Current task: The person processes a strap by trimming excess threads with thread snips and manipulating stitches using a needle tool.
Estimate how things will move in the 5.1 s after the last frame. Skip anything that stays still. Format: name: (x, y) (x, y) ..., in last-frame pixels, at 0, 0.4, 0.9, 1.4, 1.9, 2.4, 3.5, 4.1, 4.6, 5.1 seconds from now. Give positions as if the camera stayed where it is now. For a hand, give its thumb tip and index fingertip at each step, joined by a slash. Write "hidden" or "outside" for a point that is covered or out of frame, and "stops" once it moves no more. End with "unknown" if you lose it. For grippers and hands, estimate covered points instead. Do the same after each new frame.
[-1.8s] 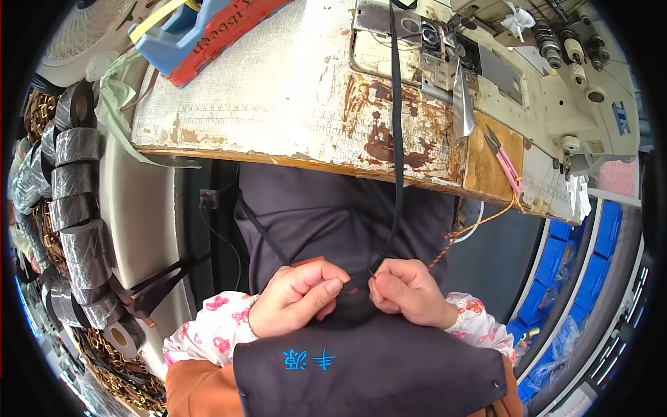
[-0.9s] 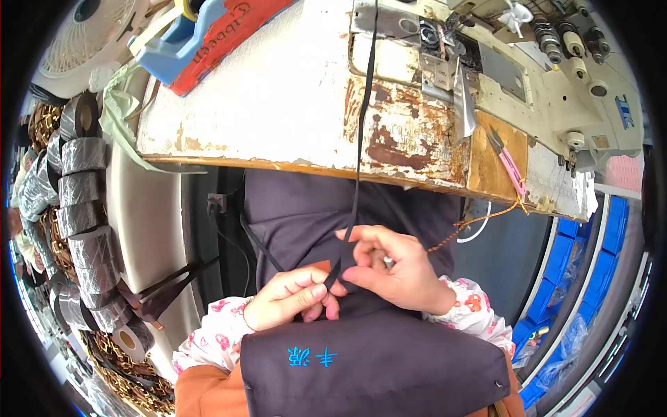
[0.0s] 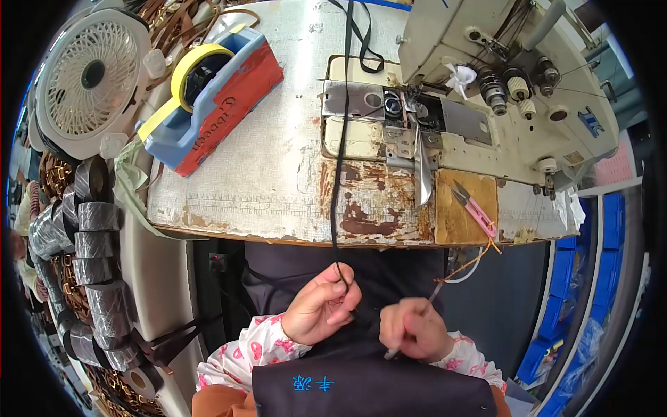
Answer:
black strap: (338, 265) (329, 258) (314, 298) (296, 173) (348, 150) (302, 138) (270, 143) (294, 180) (363, 268) (367, 271)
white-handled needle tool: (411, 325) hidden hidden hidden hidden hidden (401, 294) (407, 321) (382, 340) (401, 331)
left hand: (337, 280)/(344, 280) (323, 270)/(329, 305) (285, 239)/(280, 281) (263, 80)/(271, 86) (299, 39)/(292, 50) (305, 56)/(319, 57) outside (218, 54)/(242, 47) (370, 286)/(369, 283) (366, 290)/(373, 286)
right hand: (404, 320)/(394, 333) (383, 296)/(385, 297) (395, 345)/(412, 356) (386, 346)/(415, 354) (436, 353)/(442, 364) (348, 278)/(352, 252) (361, 284)/(363, 257) (400, 301)/(398, 292) (383, 309)/(381, 296) (375, 297)/(379, 292)

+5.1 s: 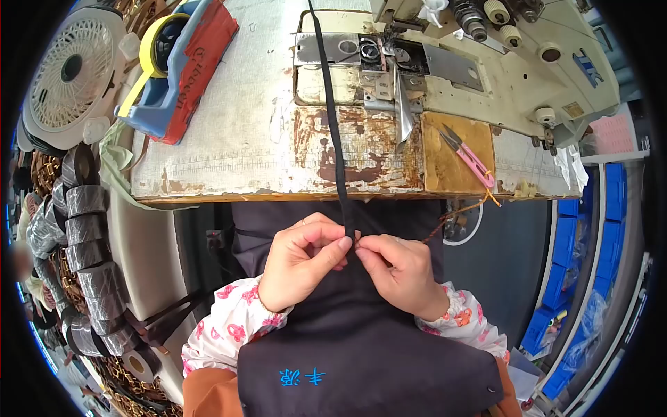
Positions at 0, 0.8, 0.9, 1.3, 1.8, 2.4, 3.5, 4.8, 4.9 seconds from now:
black strap: (348, 221) (311, 165) (309, 166) (323, 218) (332, 211) (330, 166) (298, 194) (301, 226) (306, 233)
pink thread snips: (469, 156) (469, 156) (469, 156) (469, 156) (469, 156) (469, 156) (467, 156) (329, 164) (327, 170)
white-handled needle tool: (388, 289) (427, 263) (437, 248) (367, 305) hidden hidden (498, 141) stops
left hand: (347, 243)/(355, 239) (317, 178)/(341, 191) (311, 177)/(338, 187) (304, 141)/(322, 150) (317, 112)/(333, 126) (309, 71)/(327, 78) (281, 211)/(302, 204) (296, 261)/(306, 261) (297, 264)/(307, 263)
right hand: (359, 251)/(362, 245) (407, 241)/(398, 240) (402, 229)/(400, 223) (340, 272)/(366, 285) (363, 283)/(386, 298) (368, 297)/(389, 308) (475, 167)/(475, 153) (300, 180)/(288, 175) (300, 179)/(289, 176)

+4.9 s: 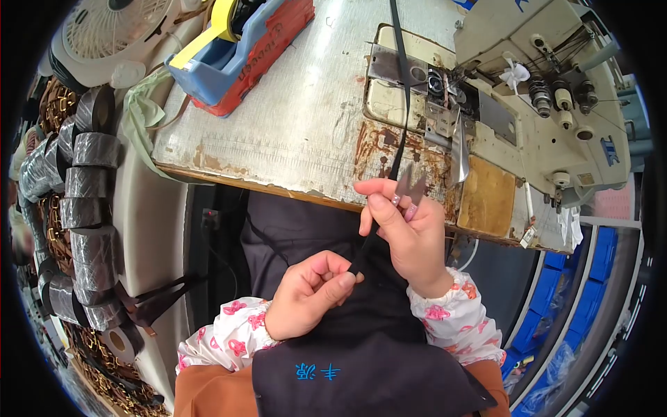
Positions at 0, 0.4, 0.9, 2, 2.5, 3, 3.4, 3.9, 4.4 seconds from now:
black strap: (366, 247) (360, 244) (357, 250) (359, 249) (339, 211) (351, 284) (251, 209) (297, 174) (280, 138)
pink thread snips: (407, 195) (401, 228) (362, 272) (361, 267) (508, 185) (513, 201) stops
left hand: (346, 274)/(354, 274) (338, 274)/(348, 273) (333, 272)/(347, 267) (339, 265)/(352, 266) (323, 233)/(345, 226) (295, 74)/(416, 75) (182, 14)/outside outside outside
right hand: (376, 196)/(360, 188) (384, 241)/(386, 206) (376, 282)/(373, 256) (386, 271)/(375, 253) (502, 191)/(510, 178) (315, 247)/(315, 204) (357, 248)/(353, 243) (440, 221)/(430, 218) (412, 313)/(427, 324)

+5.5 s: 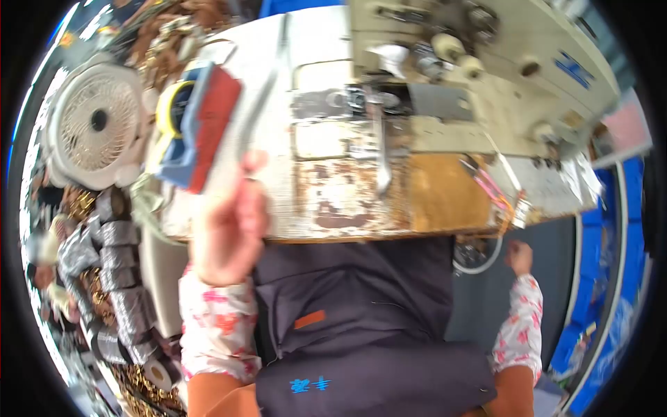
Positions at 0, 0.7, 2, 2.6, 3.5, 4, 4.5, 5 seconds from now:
black strap: (250, 130) (303, 268) (304, 250) (311, 268) (305, 290) (304, 289) (303, 297) (304, 298)
white-handled needle tool: (509, 172) (509, 172) (501, 164) (452, 192) (348, 243) (342, 249) (356, 311) (332, 314)
left hand: (232, 172)/(253, 155) (297, 297)/(318, 294) (300, 272)/(315, 262) (302, 293)/(317, 278) (294, 329)/(310, 329) (289, 321)/(310, 312) (291, 317)/(308, 308) (291, 315)/(310, 313)
right hand: (513, 249)/(515, 238) (368, 286)/(370, 277) (498, 170)/(503, 164) (408, 288)/(385, 272) (304, 248)/(326, 261) (317, 261)/(323, 253) (349, 318)/(317, 304) (345, 318)/(320, 305)

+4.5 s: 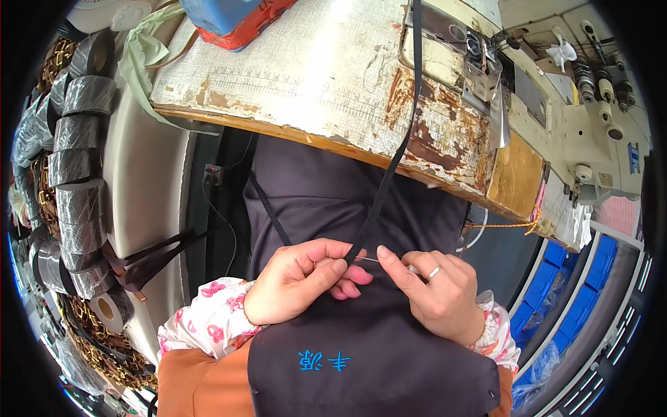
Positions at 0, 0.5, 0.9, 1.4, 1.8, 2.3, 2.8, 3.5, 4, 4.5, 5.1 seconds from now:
black strap: (362, 238) (363, 240) (381, 269) (347, 260) (368, 239) (360, 233) (351, 240) (357, 258) (359, 268) (327, 265) (338, 247)
white-handled needle tool: (406, 267) (369, 262) (407, 254) (502, 269) (406, 254) (387, 269) (366, 256) (362, 278) (393, 247) (381, 251) (366, 256)
left hand: (341, 264)/(360, 253) (342, 260)/(362, 260) (345, 272)/(357, 279) (306, 285)/(318, 289) (328, 279)/(341, 284) (347, 252)/(355, 253) (338, 264)/(342, 262) (344, 277)/(345, 282) (324, 289)/(328, 297) (301, 293)/(318, 301) (308, 291)/(325, 298)
right hand: (410, 276)/(387, 253) (399, 274)/(381, 253) (410, 258)/(404, 290) (553, 230)/(530, 261) (362, 257)/(368, 264) (368, 276)/(382, 270) (403, 270)/(375, 248) (372, 283)/(365, 290) (400, 249)/(401, 281) (386, 257)/(382, 256) (335, 261)/(341, 265)

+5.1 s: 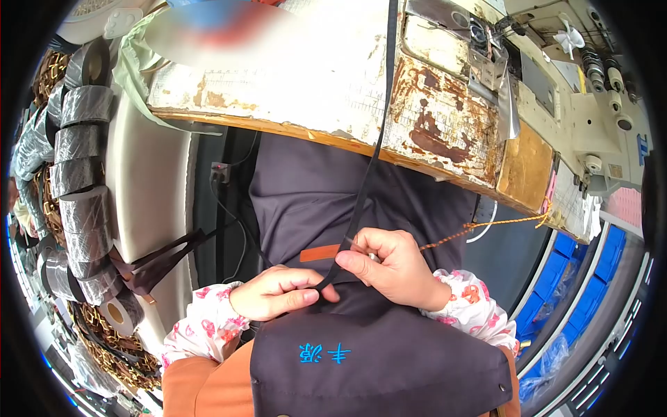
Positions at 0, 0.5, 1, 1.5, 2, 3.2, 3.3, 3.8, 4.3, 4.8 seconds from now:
black strap: (344, 245) (347, 248) (375, 282) (369, 267) (362, 260) (358, 245) (358, 245) (361, 259) (359, 254) (373, 256)
white-handled needle tool: (372, 256) (394, 270) (405, 279) (441, 237) (434, 233) (370, 257) (370, 256) (449, 270) (413, 239) (418, 265)
left hand: (315, 291)/(332, 297) (319, 269)/(342, 271) (326, 289)/(344, 285) (305, 276)/(326, 274) (323, 274)/(342, 277) (335, 269)/(355, 253) (335, 269)/(355, 254) (335, 279)/(351, 270) (335, 276)/(353, 272) (355, 269)/(367, 262)
right hand: (341, 261)/(348, 263) (365, 279)/(372, 274) (383, 294)/(397, 291) (418, 238)/(426, 240) (412, 229)/(416, 234) (396, 268)/(376, 241) (395, 268)/(376, 242) (513, 215)/(489, 250) (383, 248)/(382, 227) (396, 265)/(408, 264)

